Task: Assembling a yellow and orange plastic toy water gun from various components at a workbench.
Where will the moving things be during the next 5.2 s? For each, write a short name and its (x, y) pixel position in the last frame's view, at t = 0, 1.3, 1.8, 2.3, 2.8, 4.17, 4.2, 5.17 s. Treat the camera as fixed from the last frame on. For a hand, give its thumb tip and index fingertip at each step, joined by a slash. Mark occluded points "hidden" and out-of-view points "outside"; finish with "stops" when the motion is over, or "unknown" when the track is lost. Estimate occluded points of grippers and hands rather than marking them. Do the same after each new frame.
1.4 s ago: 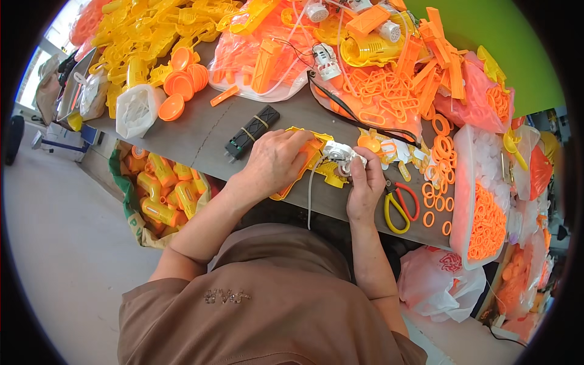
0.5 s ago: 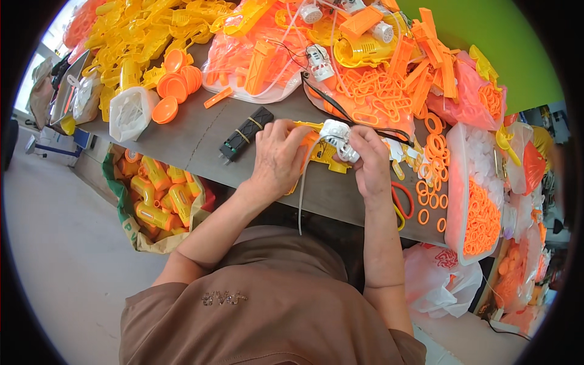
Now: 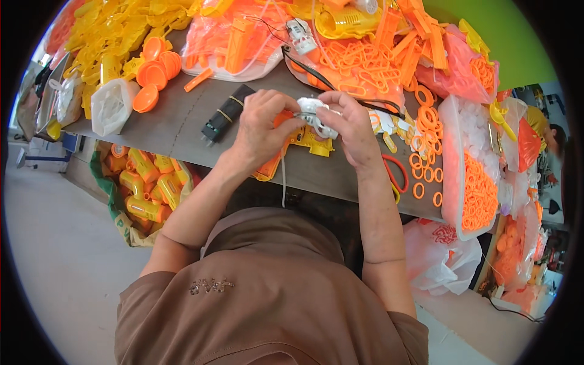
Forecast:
yellow gun shell half with orange insert: (294, 135) (294, 135) (294, 135) (266, 169) (274, 129) (271, 161) (270, 161) (277, 115)
white motor pump unit with tube: (316, 115) (318, 112) (314, 123) (320, 133) (298, 93) (320, 117) (322, 120) (309, 96)
left hand: (299, 124)/(294, 114) (297, 123)/(314, 103) (290, 127)/(310, 101) (299, 132)/(320, 112) (290, 112)/(298, 80) (302, 127)/(316, 99) (305, 129)/(319, 103) (271, 124)/(277, 98)
right hand: (321, 109)/(316, 103) (312, 113)/(316, 99) (327, 148)/(341, 106) (320, 155)/(326, 105) (308, 132)/(317, 76) (309, 149)/(331, 97) (312, 152)/(332, 101) (282, 216)/(286, 208)

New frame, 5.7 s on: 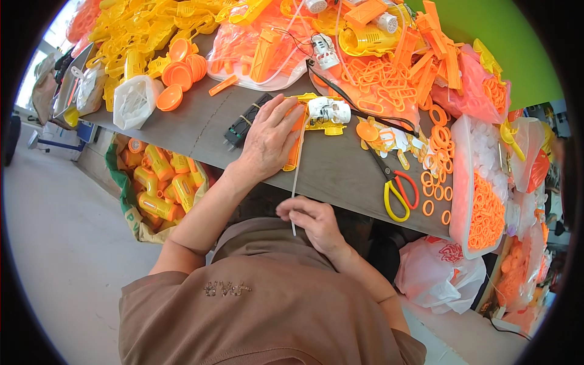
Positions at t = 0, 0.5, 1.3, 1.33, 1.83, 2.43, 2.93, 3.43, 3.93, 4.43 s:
scissors with red and yellow handles: (391, 181) (391, 181) (369, 220) (361, 224) (322, 225) (325, 227) (382, 190) (400, 186) stops
left hand: (294, 133)/(302, 107) (283, 131)/(287, 105) (303, 202)/(310, 204) (304, 204)/(311, 205) (304, 205)/(312, 204) (308, 223)/(307, 222) (137, 101)/(137, 96) (293, 175)/(308, 162) (329, 179)/(333, 171) (335, 177)/(335, 170)
right hand: (290, 218)/(282, 208) (343, 230)/(339, 217) (366, 239)/(372, 203) (354, 246)/(359, 207) (314, 240)/(320, 214) (316, 236)/(323, 217) (397, 198)/(392, 175) (302, 179)/(312, 176) (348, 180)/(345, 172) (479, 127)/(483, 126)

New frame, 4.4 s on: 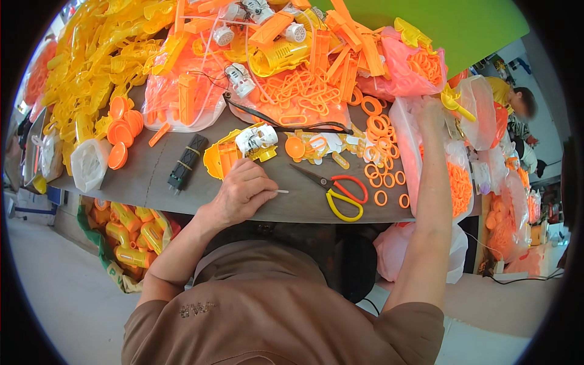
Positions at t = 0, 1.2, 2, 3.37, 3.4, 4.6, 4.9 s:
translucent round plastic cap: hidden (282, 167) (274, 171) (267, 178) (265, 177) (270, 156) (267, 152)
left hand: (275, 195)/(273, 189) (267, 178)/(263, 176) (261, 174)/(260, 171) (263, 188)/(267, 163) (263, 189)/(266, 165) (267, 170)/(270, 149) (262, 161)/(273, 147)
right hand: (419, 103)/(423, 101) (299, 163)/(284, 160) (270, 182)/(274, 155) (264, 188)/(271, 170) (265, 187)/(271, 172) (273, 157)/(272, 157) (288, 154)/(285, 149)

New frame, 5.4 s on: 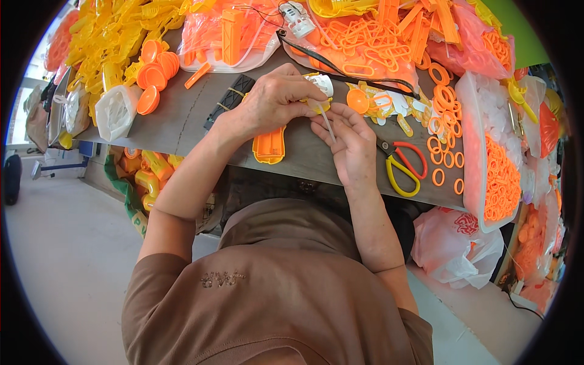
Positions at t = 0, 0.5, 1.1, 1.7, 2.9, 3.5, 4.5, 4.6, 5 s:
yellow gun shell half with orange insert: (272, 135) (270, 138) (269, 138) (263, 122) (268, 121) (267, 122) (270, 117) (273, 118) (275, 115)
white motor pump unit with tube: (319, 85) (319, 85) (319, 85) (315, 86) (312, 97) (308, 100) (299, 99) (300, 98) (315, 96)
translucent round plastic cap: (318, 105) (318, 106) (317, 107) (310, 98) (319, 119) (324, 117) stops
left hand: (311, 110)/(323, 98) (314, 107)/(322, 97) (315, 109)/(321, 99) (309, 103)/(315, 90) (289, 147)/(283, 103) (293, 145)/(288, 102) (285, 145)/(285, 102) stops
right hand: (337, 118)/(329, 106) (334, 123)/(324, 105) (334, 125)/(324, 105) (324, 126)/(319, 98) (322, 117)/(337, 116) (312, 102)/(319, 91) (313, 110)/(312, 104) (313, 108)/(312, 102) (391, 103)/(383, 90)

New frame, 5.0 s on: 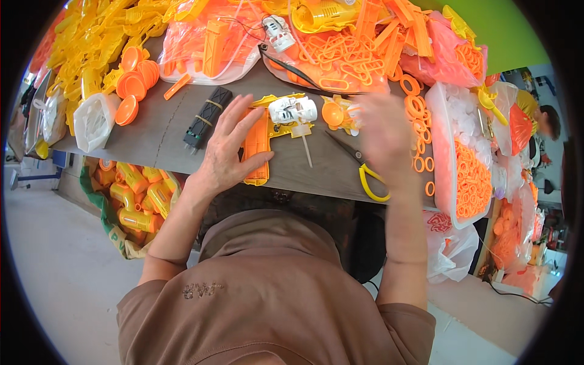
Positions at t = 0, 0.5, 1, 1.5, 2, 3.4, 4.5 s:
orange ring trigger: hidden hidden (478, 168) (312, 151) (293, 161) (285, 145) (285, 138)
black battery pack with rubber bands: (207, 119) (207, 119) (207, 119) (207, 119) (207, 119) (207, 119) (206, 92)
left hand: (266, 154)/(263, 111) (277, 155)/(266, 107) (276, 155)/(268, 109) (308, 172)/(307, 150) (285, 179)/(283, 175) (267, 154)/(281, 133) (221, 98)/(224, 86)
right hand: (367, 116)/(360, 105) (462, 165)/(462, 162) (474, 164)/(476, 165) (320, 156)/(312, 149) (293, 173)/(300, 161) (291, 151)/(298, 147) (266, 182)/(263, 154)

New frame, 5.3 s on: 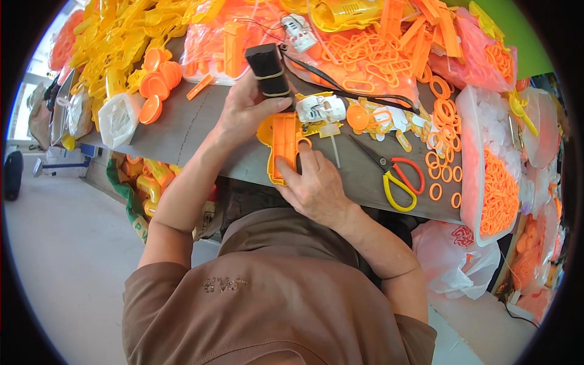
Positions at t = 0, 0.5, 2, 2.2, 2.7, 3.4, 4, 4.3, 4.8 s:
yellow gun shell half with orange insert: (287, 135) (282, 131) (280, 128) (271, 127) stops
orange ring trigger: (304, 143) (293, 149) (302, 143) (300, 143) (300, 143) (300, 143) (300, 143) (300, 143) hidden
black battery pack with rubber bands: (271, 77) (256, 88) (226, 112) (221, 120) stops
yellow gun shell half with vents: hidden hidden hidden hidden hidden outside outside (226, 50) (297, 155)
left hand: (288, 102)/(285, 73) (274, 112)/(272, 89) (223, 128)/(215, 105) (287, 158)/(270, 107) (217, 63)/(200, 31) outside (216, 1)/outside (157, 61)/(168, 20) (281, 180)/(273, 132)
right hand: (284, 186)/(281, 160) (278, 183)/(278, 159) (285, 190)/(281, 163) (323, 140)/(324, 113) (312, 125)/(310, 111) (309, 158)/(308, 142) (301, 165)/(300, 155) (339, 150)/(350, 104) (334, 160)/(330, 140)

